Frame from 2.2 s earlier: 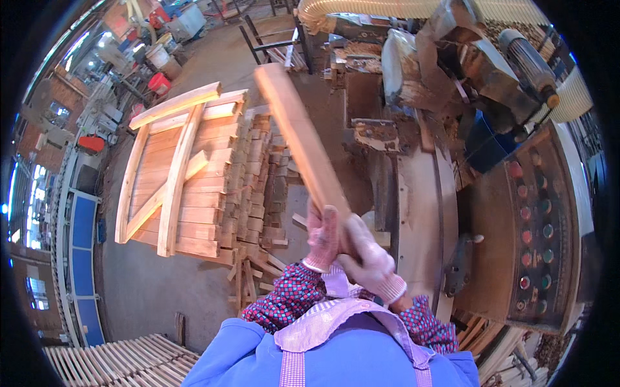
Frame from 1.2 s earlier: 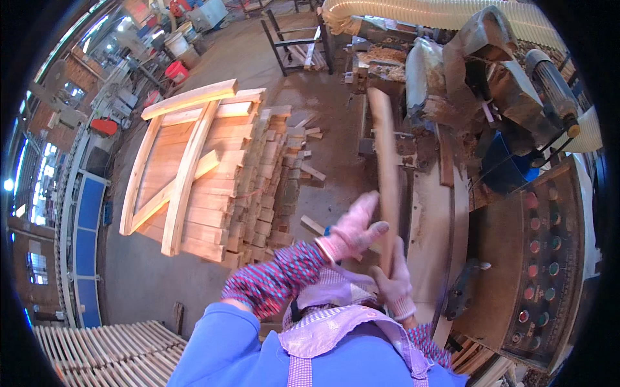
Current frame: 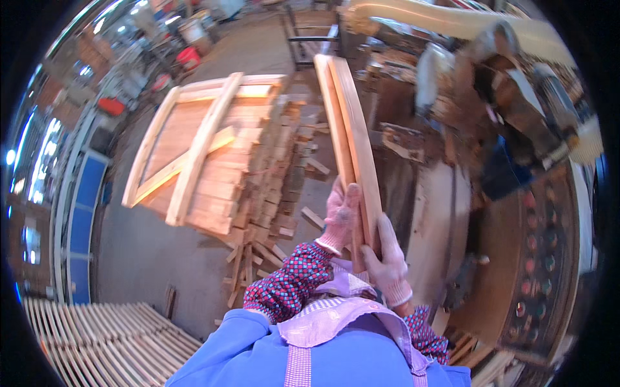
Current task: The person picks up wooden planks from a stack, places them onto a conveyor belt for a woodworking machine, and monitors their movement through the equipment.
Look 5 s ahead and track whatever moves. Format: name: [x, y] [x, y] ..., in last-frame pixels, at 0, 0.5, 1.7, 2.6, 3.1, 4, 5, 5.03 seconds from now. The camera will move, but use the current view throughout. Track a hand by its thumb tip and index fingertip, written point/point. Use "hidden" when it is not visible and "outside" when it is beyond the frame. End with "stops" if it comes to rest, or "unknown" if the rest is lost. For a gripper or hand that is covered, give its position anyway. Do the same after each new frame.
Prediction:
wooden plank: [360, 150] [452, 186] hidden hidden hidden hidden hidden hidden
wooden plank: [341, 150] [382, 172] [447, 164] hidden hidden hidden hidden hidden
wooden plank: [204, 146] [204, 146] [244, 141] [451, 179] [440, 159] hidden hidden hidden
wooden plank: [197, 144] [197, 144] [229, 139] [350, 178] [411, 208] [438, 156] hidden hidden
wooden plank: [150, 145] [150, 145] [150, 145] [150, 145] [150, 145] [161, 140] [451, 177] [448, 172]
wooden plank: [144, 143] [144, 143] [144, 143] [144, 143] [144, 143] [155, 139] [356, 162] [352, 162]
left hand: [355, 186]/[354, 174] [367, 209]/[370, 204] [247, 175]/[261, 169] [367, 218]/[364, 206] [346, 231]/[332, 192] [160, 158]/[164, 165] [373, 198]/[371, 193] [374, 198]/[371, 192]
right hand: [366, 250]/[384, 218] [435, 229]/[445, 217] [434, 197]/[441, 186] [440, 223]/[450, 210] [393, 283]/[412, 263] [387, 175]/[389, 163] [446, 205]/[453, 195] [438, 205]/[445, 192]

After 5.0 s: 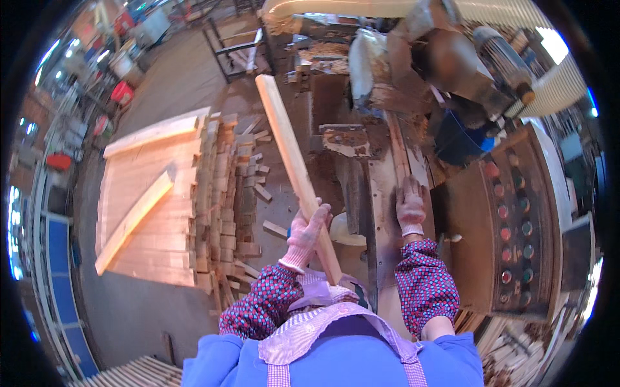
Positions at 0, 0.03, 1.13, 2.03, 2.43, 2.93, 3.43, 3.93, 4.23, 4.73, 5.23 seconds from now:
wooden plank: [297, 174] [293, 175] [396, 144] hidden hidden hidden hidden hidden hidden hidden hidden
wooden plank: [134, 219] [134, 219] [135, 230] [401, 189] [394, 161] hidden hidden hidden hidden hidden hidden
wooden plank: hidden hidden hidden [147, 272] [176, 271] [369, 219] [398, 149] hidden hidden hidden hidden
wooden plank: hidden hidden hidden [142, 283] [152, 304] [304, 209] [306, 188] [395, 230] [403, 179] [400, 156] hidden
wooden plank: hidden hidden hidden hidden hidden [142, 259] [142, 259] [142, 259] [144, 255] [189, 244] [404, 230]
wooden plank: hidden hidden hidden hidden hidden [142, 246] [142, 246] [142, 246] [142, 246] [186, 252] [306, 202]
left hand: [323, 207]/[320, 201] [324, 207]/[320, 200] [134, 221]/[138, 219] [142, 271]/[146, 267] [180, 276]/[174, 260] [321, 223]/[319, 221] [320, 220]/[317, 217] [196, 237]/[166, 239] [153, 261]/[150, 257] [221, 255]/[215, 244] [322, 231]/[319, 226]
right hand: [401, 190]/[406, 178] [393, 192]/[397, 178] [379, 165]/[382, 147] [401, 247]/[408, 233] [357, 188]/[354, 173] [373, 302]/[387, 279] [392, 175]/[397, 161] [386, 296]/[398, 276] [400, 224]/[405, 208] [309, 264]/[300, 232] [389, 297]/[402, 277]

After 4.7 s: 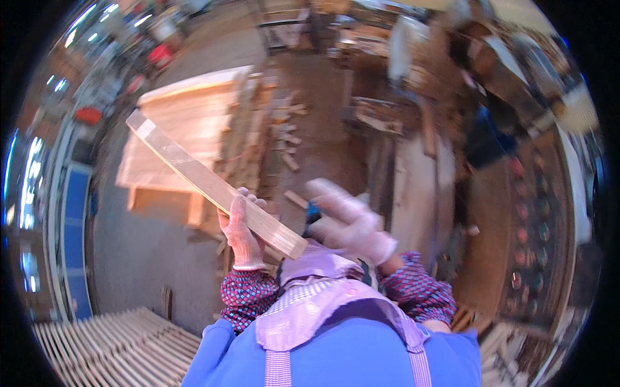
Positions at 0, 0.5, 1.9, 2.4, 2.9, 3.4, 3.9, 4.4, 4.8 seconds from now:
wooden plank: [208, 180] [423, 212] hidden hidden hidden hidden hidden hidden hidden
wooden plank: [203, 189] [331, 160] [429, 136] [432, 115] hidden hidden hidden hidden hidden
wooden plank: hidden hidden [160, 190] [350, 157] [432, 144] [430, 118] hidden hidden hidden
wooden plank: hidden hidden [156, 196] [323, 149] [328, 143] [381, 170] [432, 146] [433, 122] hidden
wooden plank: hidden hidden hidden [164, 171] [164, 171] [164, 171] [164, 178] [299, 121] [407, 189]
wooden plank: hidden hidden hidden hidden hidden hidden [161, 186] [280, 126] [322, 148]
left hand: [237, 199]/[234, 190] [343, 195]/[340, 191] [165, 194]/[172, 187] [333, 191]/[332, 185] [340, 186]/[339, 185] [286, 175]/[259, 153] [167, 171]/[174, 168] [323, 180]/[315, 176] [342, 183]/[338, 183]
right hand: [324, 222]/[321, 187] [397, 280]/[414, 262] [422, 177]/[431, 165] [345, 259]/[364, 228] [422, 191]/[432, 176] [368, 258]/[385, 234] [420, 192]/[428, 180] [328, 241]/[342, 203] [403, 256]/[417, 241]

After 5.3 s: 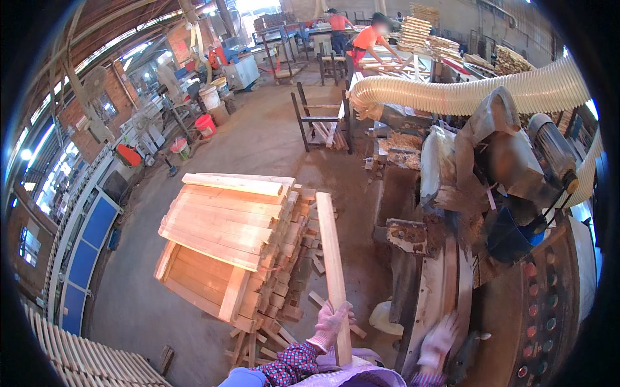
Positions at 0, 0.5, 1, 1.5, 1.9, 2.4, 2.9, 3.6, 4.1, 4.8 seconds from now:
wooden plank: [449, 281] [456, 250] hidden hidden hidden hidden hidden hidden hidden hidden
wooden plank: [334, 274] [357, 264] [456, 287] [489, 254] [489, 254] hidden hidden hidden hidden hidden
wooden plank: [206, 250] [206, 250] [203, 243] [204, 254] [229, 271] [283, 270] [317, 267] [379, 274] [451, 330] [466, 245]
wooden plank: hidden hidden hidden [209, 261] [233, 287] [291, 293] [322, 279] [377, 280] [403, 289] [408, 271]
hand brush: [490, 198] [490, 198] [490, 198] [490, 198] [507, 196] [471, 308] [523, 267] [496, 199] stops
left hand: [349, 302]/[345, 300] [372, 299]/[372, 291] [213, 243]/[215, 241] [209, 256]/[220, 252] [231, 277]/[240, 268] [290, 291]/[297, 274] [316, 297]/[314, 278] [371, 311]/[364, 291] [387, 312]/[386, 309] [374, 313]/[371, 292]
right hand: [440, 324]/[452, 311] [374, 334]/[386, 310] [429, 341]/[441, 327] [479, 211]/[498, 202] [509, 197]/[509, 191] [468, 318]/[472, 311] [523, 286]/[524, 276] [414, 307]/[424, 280] [413, 380]/[429, 367] [380, 351]/[400, 327]

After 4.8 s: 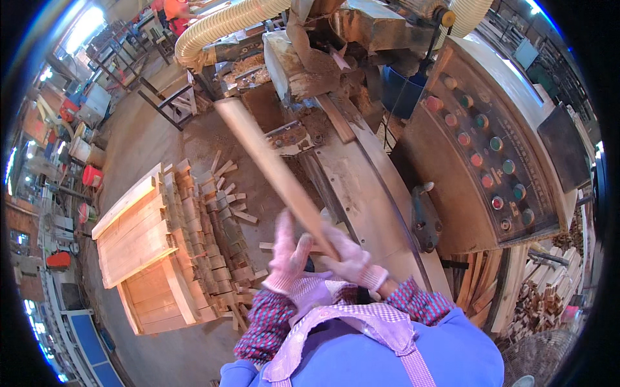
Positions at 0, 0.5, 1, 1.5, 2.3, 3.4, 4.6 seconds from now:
wooden plank: [278, 176] [350, 142] [343, 119] hidden hidden hidden hidden
wooden plank: [139, 267] [135, 263] [187, 238] [374, 206] [329, 112] hidden hidden
wooden plank: hidden hidden [181, 248] [301, 209] [359, 204] [334, 113] hidden
wooden plank: hidden hidden hidden [132, 258] [132, 258] [324, 202] hidden
wooden plank: hidden hidden hidden hidden hidden [255, 207] [367, 187]
left hand: [290, 233]/[276, 217] [137, 259]/[143, 254] [228, 252]/[219, 244] [323, 239]/[317, 230] [174, 236]/[156, 239] [282, 233]/[282, 226] [137, 231]/[138, 237]
right hand: [325, 263]/[327, 230] [365, 198]/[368, 180] [280, 269]/[265, 228] [384, 277]/[390, 255] [377, 272]/[386, 245] [354, 277]/[357, 249] [390, 245]/[392, 225]

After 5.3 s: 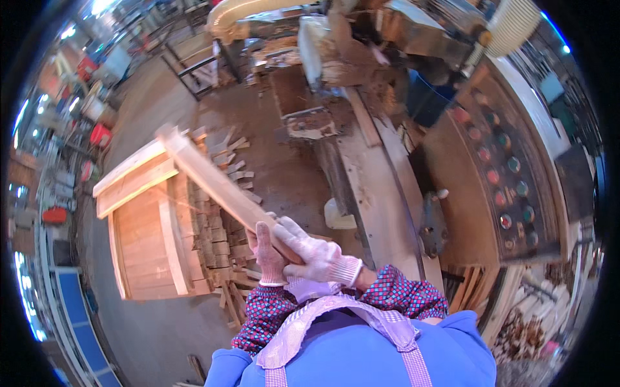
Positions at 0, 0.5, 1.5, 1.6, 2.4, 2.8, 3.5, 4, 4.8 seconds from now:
wooden plank: [228, 189] [373, 157] hidden hidden hidden hidden hidden hidden hidden
wooden plank: [219, 196] [280, 189] [373, 150] [360, 138] [358, 95] hidden hidden hidden hidden
wooden plank: [137, 192] [137, 192] [131, 197] [122, 205] [367, 196] [374, 137] [354, 99] hidden hidden
wooden plank: hidden hidden [129, 191] [120, 200] [276, 170] [279, 166] [382, 199] [358, 115] hidden
wooden plank: hidden hidden hidden hidden [132, 179] [132, 179] [132, 179] [132, 191] [388, 195]
wooden plank: hidden hidden hidden hidden hidden hidden hidden [134, 199] [265, 177]
left hand: [258, 224]/[259, 216] [295, 213]/[294, 210] [139, 181]/[144, 180] [138, 183]/[140, 182] [305, 203]/[301, 200] [310, 206]/[304, 204] [165, 157]/[148, 169] [141, 177]/[148, 174] [284, 200]/[286, 199]
right hand: [290, 266]/[283, 228] [381, 214]/[384, 196] [385, 213]/[390, 195] [382, 198]/[386, 180] [372, 278]/[385, 257] [383, 192]/[390, 176] [386, 270]/[397, 249] [376, 148]/[380, 133] [389, 266]/[398, 246]

